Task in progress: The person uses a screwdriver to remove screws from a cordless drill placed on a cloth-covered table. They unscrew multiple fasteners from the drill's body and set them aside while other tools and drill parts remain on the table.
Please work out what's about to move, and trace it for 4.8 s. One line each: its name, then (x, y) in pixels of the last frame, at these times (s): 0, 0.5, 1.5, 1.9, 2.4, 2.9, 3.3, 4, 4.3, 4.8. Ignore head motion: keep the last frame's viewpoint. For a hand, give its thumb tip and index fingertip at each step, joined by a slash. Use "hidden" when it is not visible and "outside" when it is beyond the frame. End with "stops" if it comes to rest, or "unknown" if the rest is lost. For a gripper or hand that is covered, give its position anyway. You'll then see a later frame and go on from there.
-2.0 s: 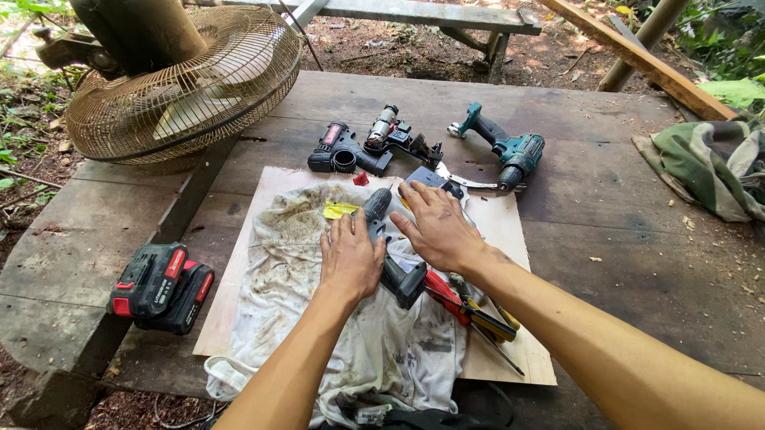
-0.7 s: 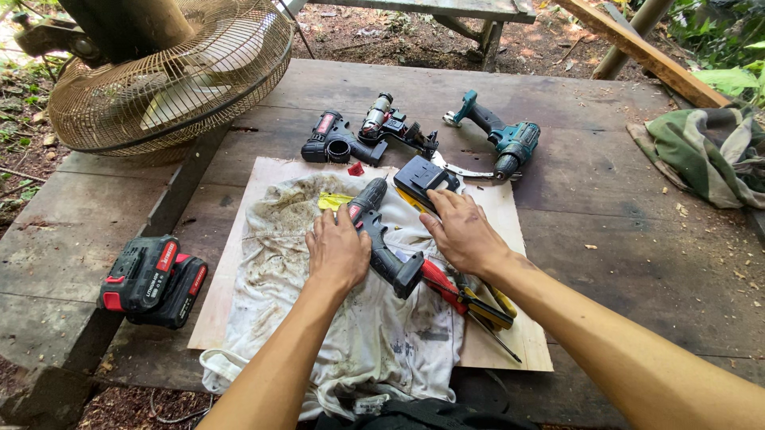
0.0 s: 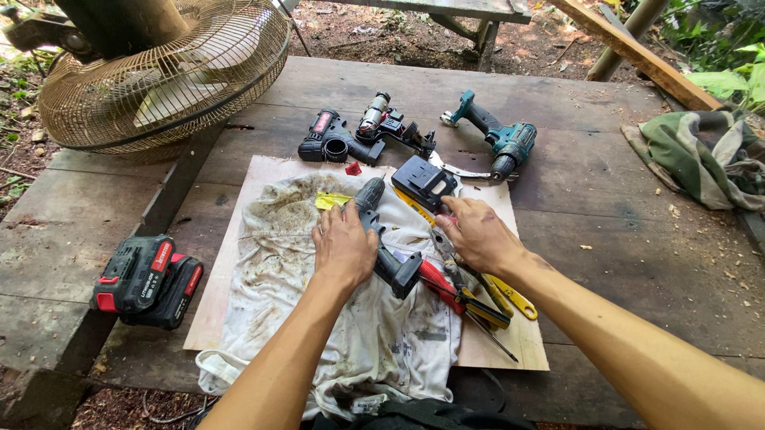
gray cordless drill with red label: (372, 225) (372, 225) (372, 225) (361, 224) (354, 226) (320, 212) (297, 215) (298, 214) (302, 213) (303, 224)
black and yellow screwdriver: (480, 311) (480, 311) (457, 276) (447, 247) (423, 242) (400, 209) (359, 210) (352, 208) (351, 212) (355, 229)
left hand: (372, 232)/(347, 200) (371, 235)/(347, 201) (344, 236)/(317, 224) (348, 241)/(347, 258) (366, 224)/(367, 229) (344, 228)/(344, 226) (317, 244)/(328, 227) (315, 248)/(325, 239) (316, 250)/(321, 236) (325, 243)/(321, 243)
right hand: (437, 217)/(444, 197) (431, 281)/(447, 267) (431, 227)/(438, 226) (425, 203)/(417, 215) (402, 207)/(398, 218) (390, 224)/(380, 197) (357, 221)/(359, 204) (355, 210)/(358, 211) (353, 209)/(365, 216) (355, 224)/(351, 233)

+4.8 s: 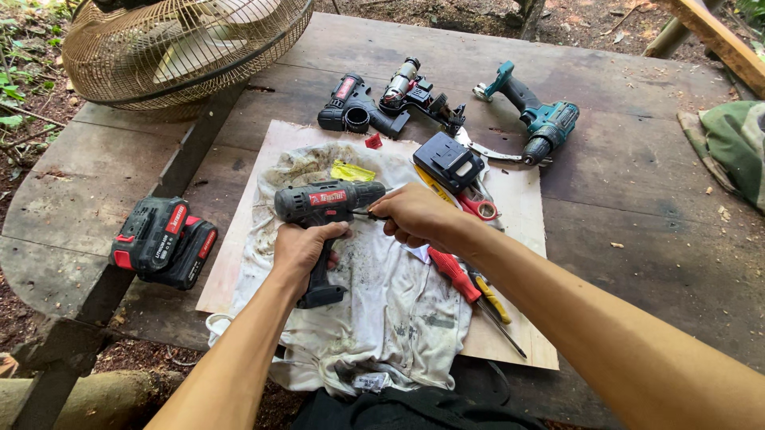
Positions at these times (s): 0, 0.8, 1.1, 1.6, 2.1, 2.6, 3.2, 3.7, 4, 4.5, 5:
right hand: (378, 208)/(373, 217) (372, 209)/(378, 221) (372, 210)/(377, 222) (369, 204)/(379, 214) (371, 222)/(359, 206) (368, 217)/(361, 210) (365, 200)/(366, 212) (366, 211)/(359, 199) (368, 208)/(370, 227) (364, 201)/(359, 204) (374, 219)/(366, 207)

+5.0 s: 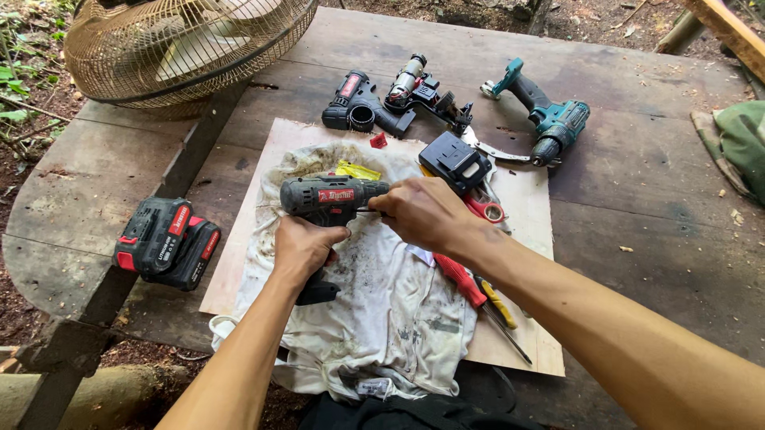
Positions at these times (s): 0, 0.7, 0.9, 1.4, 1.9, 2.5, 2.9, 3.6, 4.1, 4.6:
right hand: (379, 218)/(371, 206) (383, 216)/(373, 203) (382, 191)/(391, 217) (371, 217)/(373, 205) (386, 216)/(373, 206) (383, 218)/(383, 199) (381, 196)/(391, 226) (382, 196)/(405, 219) (380, 200)/(405, 215) (380, 207)/(387, 203)

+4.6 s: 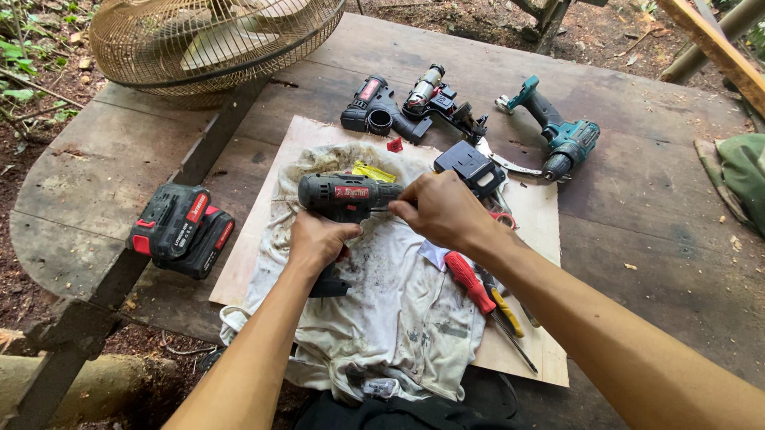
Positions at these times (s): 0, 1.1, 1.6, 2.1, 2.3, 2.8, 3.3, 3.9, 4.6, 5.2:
gray cordless drill with red label: (344, 203) (342, 202) (343, 205) (345, 204) (355, 201) (358, 194) (347, 198) (326, 183) (336, 183) (348, 185)
black and yellow screwdriver: (394, 209) (401, 209) (406, 215) (403, 202) (397, 203) (405, 198) (412, 220) (389, 225) (383, 226) (381, 234)
left hand: (359, 230)/(346, 221) (358, 231)/(346, 221) (358, 232)/(345, 220) (360, 232)/(346, 225) (370, 227)/(355, 226) (381, 215)/(369, 215) (353, 193)/(357, 200) (307, 179)/(346, 181) (328, 178)/(351, 180) (353, 182)/(357, 194)
right hand: (394, 209)/(401, 205) (389, 212)/(401, 202) (406, 229)/(402, 206) (381, 210)/(387, 214) (380, 208)/(385, 215) (397, 203)/(401, 208) (402, 229)/(407, 221) (385, 233)/(385, 219) (379, 227)/(380, 227) (373, 227)/(363, 229)

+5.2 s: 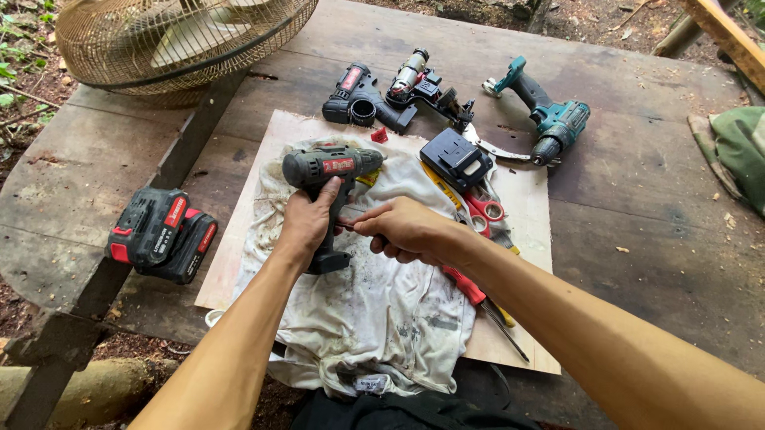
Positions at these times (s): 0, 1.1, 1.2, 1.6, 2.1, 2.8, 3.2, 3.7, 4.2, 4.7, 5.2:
right hand: (359, 226)/(349, 228) (362, 227)/(354, 233) (356, 233)/(348, 222) (382, 211)/(370, 214) (361, 236)/(354, 214) (376, 203)/(373, 207) (368, 234)/(366, 209) (372, 237)/(373, 218) (371, 214)/(368, 236) (375, 207)/(369, 214) (370, 233)/(365, 212)

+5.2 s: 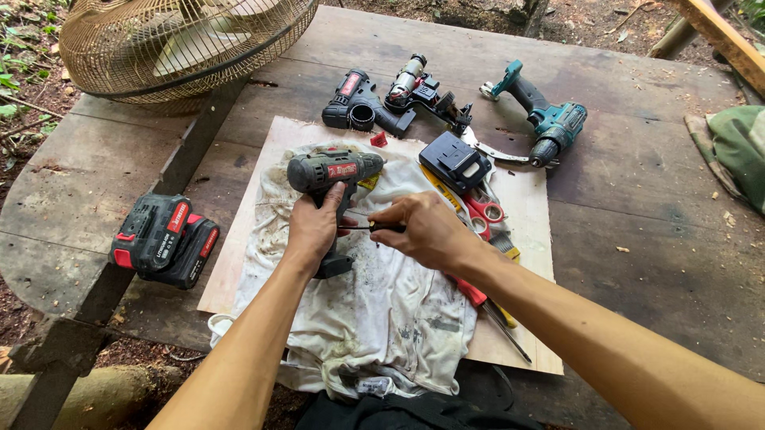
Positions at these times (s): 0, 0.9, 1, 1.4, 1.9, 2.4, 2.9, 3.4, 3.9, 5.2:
gray cordless drill with red label: (333, 184) (333, 185) (334, 184) (333, 184) (334, 185) (332, 185) (342, 182) (339, 179) (301, 180) (294, 168)
black and yellow screwdriver: (379, 226) (380, 228) (380, 229) (380, 225) (387, 220) (392, 226) (381, 215) (387, 218) (397, 222) (365, 242)
left hand: (341, 183)/(343, 192) (341, 183)/(343, 191) (341, 183)/(344, 190) (339, 182)/(343, 189) (340, 184)/(343, 191) (338, 184)/(342, 191) (349, 179)/(355, 185) (347, 176)/(356, 183) (285, 167)/(315, 185) (302, 165)/(308, 188)
right hand: (370, 236)/(365, 215) (376, 209)/(378, 214) (374, 212)/(381, 243) (372, 234)/(379, 217) (367, 228)/(376, 213) (388, 240)/(393, 220) (359, 222)/(362, 226) (371, 228)/(377, 227) (383, 233)/(390, 227) (365, 237)/(367, 243)

